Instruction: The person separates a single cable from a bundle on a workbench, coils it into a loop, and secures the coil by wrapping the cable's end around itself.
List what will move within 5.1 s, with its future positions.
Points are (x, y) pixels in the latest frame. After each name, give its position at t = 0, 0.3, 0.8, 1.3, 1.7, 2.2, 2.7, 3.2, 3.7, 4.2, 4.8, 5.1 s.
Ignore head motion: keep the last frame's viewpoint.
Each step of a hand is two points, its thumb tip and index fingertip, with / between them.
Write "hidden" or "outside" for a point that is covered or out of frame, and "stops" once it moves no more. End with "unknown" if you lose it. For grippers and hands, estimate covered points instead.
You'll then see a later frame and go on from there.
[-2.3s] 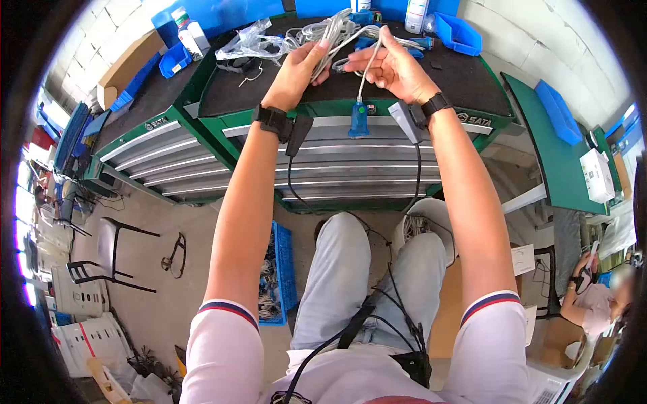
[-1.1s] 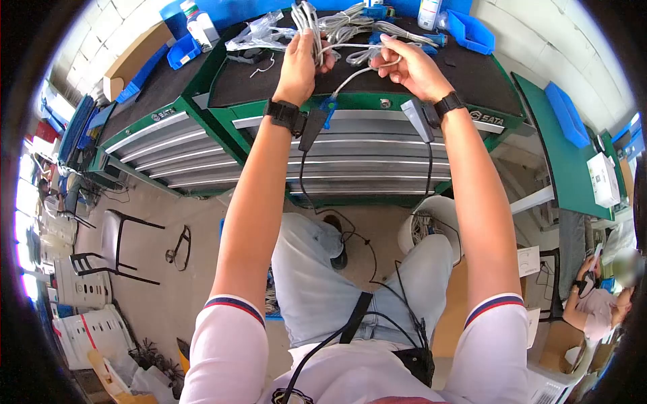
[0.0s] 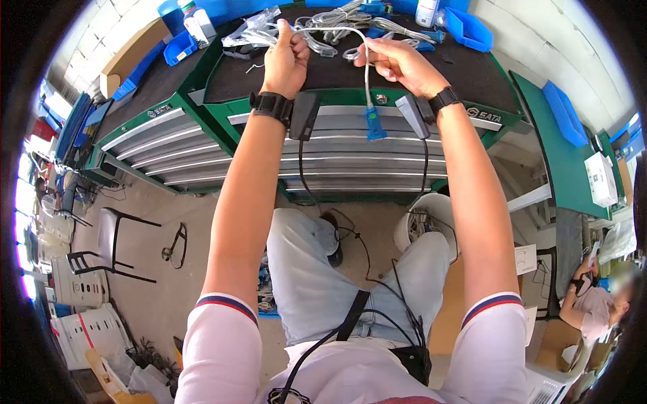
grey cable with blue connector: (300, 31) (290, 37) (322, 21) (309, 23) (298, 29) (294, 21) (306, 18) (307, 18) (287, 22) (295, 23) (318, 20) (350, 30)
left hand: (284, 20)/(292, 36) (268, 26)/(282, 32) (338, 32)/(340, 41) (329, 28)/(328, 39) (296, 23)/(304, 34) (309, 26)/(311, 30) (321, 26)/(328, 35) (320, 27)/(328, 38) (309, 25)/(313, 32) (319, 34)/(316, 34) (321, 44)/(332, 42) (335, 50)/(343, 59)
right hand: (370, 38)/(361, 55) (367, 55)/(366, 61) (372, 47)/(354, 50) (371, 44)/(354, 54) (370, 45)/(353, 50) (381, 49)/(373, 36) (378, 47)/(370, 48) (377, 48)/(369, 49) (377, 48)/(369, 46) (384, 50)/(372, 36) (412, 51)/(410, 49) (363, 32)/(360, 44)

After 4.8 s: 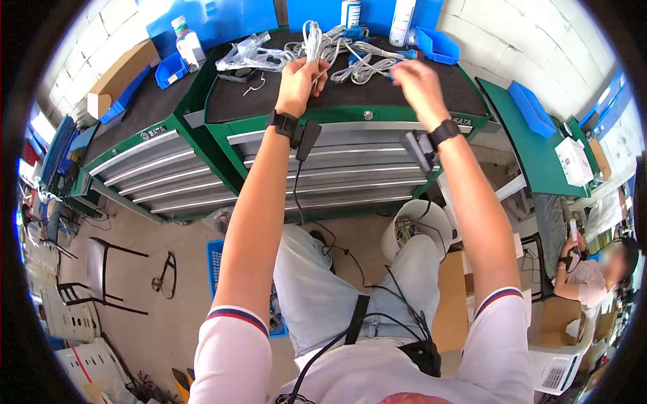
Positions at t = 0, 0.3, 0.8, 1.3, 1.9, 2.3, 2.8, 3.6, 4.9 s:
grey cable with blue connector: (313, 46) (342, 56) (313, 50) (322, 47) (334, 52) (331, 49) (331, 50) (313, 47) (315, 57)
left hand: (317, 69)/(326, 67) (330, 74)/(336, 81) (323, 64)/(328, 65) (330, 71)/(335, 66) (337, 72)/(343, 67) (334, 72)/(339, 68) (335, 71)/(340, 68) (327, 63)/(325, 68) (313, 49)/(335, 60)
right hand: (394, 72)/(391, 70) (355, 58)/(351, 68) (377, 61)/(372, 64) (384, 61)/(371, 63) (382, 62)/(372, 60) (381, 61)/(370, 62) (390, 53)/(372, 55) (388, 59)/(393, 58) (389, 54)/(377, 58)

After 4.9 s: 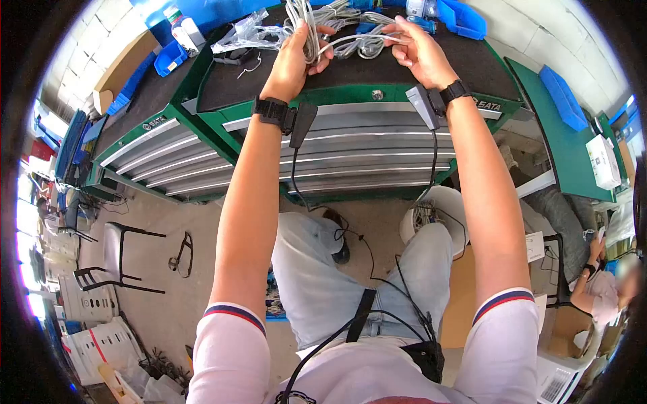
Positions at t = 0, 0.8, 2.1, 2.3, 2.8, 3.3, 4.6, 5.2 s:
grey cable with blue connector: (308, 30) (307, 17) (319, 21) (317, 21) (302, 17) (316, 19) (318, 20) (363, 42)
left hand: (303, 21)/(334, 32) (318, 26)/(335, 37) (332, 30)/(345, 28) (327, 30)/(346, 31) (313, 25)/(333, 29) (314, 22)/(339, 43) (324, 27)/(340, 35) (360, 58)/(354, 68)
right hand: (398, 22)/(384, 27) (409, 22)/(396, 26) (388, 29)/(376, 35) (384, 33)/(373, 35) (395, 34)/(384, 33) (373, 33)/(368, 51) (395, 29)/(383, 43) (381, 32)/(370, 45)

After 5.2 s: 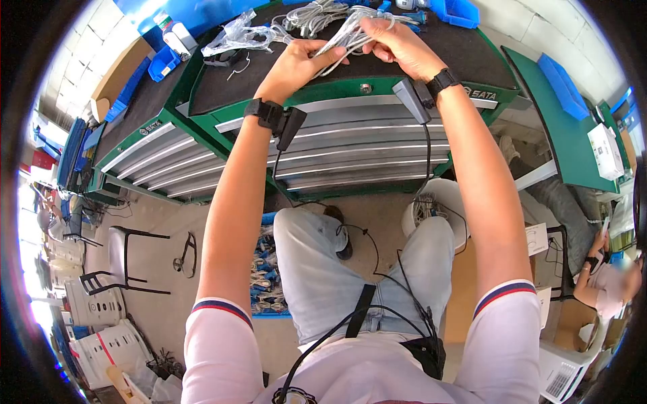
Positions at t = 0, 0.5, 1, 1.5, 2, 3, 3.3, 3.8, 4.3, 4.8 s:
grey cable with blue connector: (347, 36) (319, 26) (306, 32) (330, 33) (299, 43) (292, 39) (298, 34) (296, 30) (284, 42) (284, 47)
left hand: (344, 52)/(341, 63) (328, 37)/(337, 51) (319, 37)/(321, 38) (332, 40)/(339, 54) (280, 20)/(301, 29) (279, 19)/(298, 35) (290, 20)/(301, 36) (306, 32)/(305, 40) (278, 24)/(288, 34) (278, 34)/(289, 36)
right hand: (364, 24)/(355, 39) (365, 28)/(351, 31) (373, 15)/(362, 27) (362, 33)/(356, 36) (380, 15)/(383, 32) (383, 20)/(396, 39) (377, 19)/(394, 42) (377, 27)/(389, 39) (384, 28)/(374, 25) (367, 26)/(371, 27)

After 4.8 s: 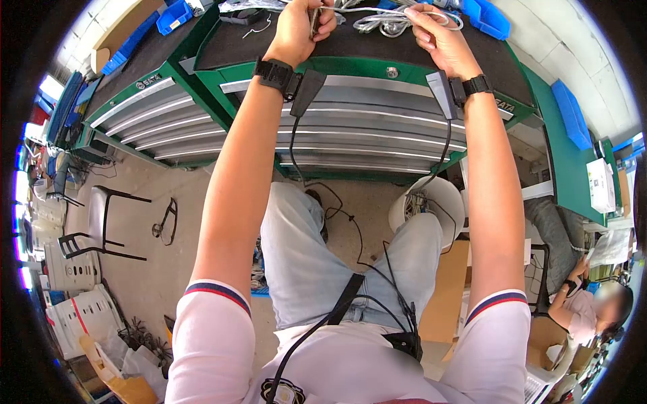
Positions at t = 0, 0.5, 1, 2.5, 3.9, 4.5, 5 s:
grey cable with blue connector: (317, 12) (320, 10) (329, 16) (340, 8) (335, 10) (332, 6) (352, 8)
left hand: outside/(325, 2) (318, 1)/(330, 1) (336, 2)/(344, 5) (357, 8)/(360, 12) outside/(344, 9) (348, 5)/(346, 3) (372, 28)/(357, 30)
right hand: (410, 12)/(414, 14) (414, 8)/(418, 13) (421, 8)/(421, 12) (396, 18)/(386, 22) (428, 2)/(415, 12) (440, 3)/(425, 13) (412, 3)/(400, 7)

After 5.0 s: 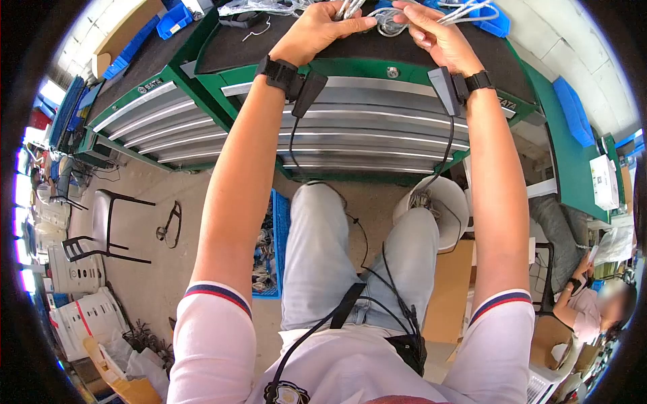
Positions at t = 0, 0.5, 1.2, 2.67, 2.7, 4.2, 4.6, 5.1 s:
grey cable with blue connector: (350, 8) (358, 7) (348, 9) (347, 2) (347, 3) (334, 16) stops
left hand: (371, 28)/(356, 30) (374, 18)/(360, 28) (367, 2)/(361, 16) (364, 18)/(359, 15) (363, 17)/(358, 17) outside/(352, 9) outside/(350, 9) outside/(359, 11)
right hand: (410, 2)/(398, 6) (400, 10)/(403, 22) (410, 4)/(432, 26) (414, 10)/(436, 32) (414, 10)/(436, 32) (429, 3)/(407, 15) (422, 2)/(408, 15) outside/(412, 13)

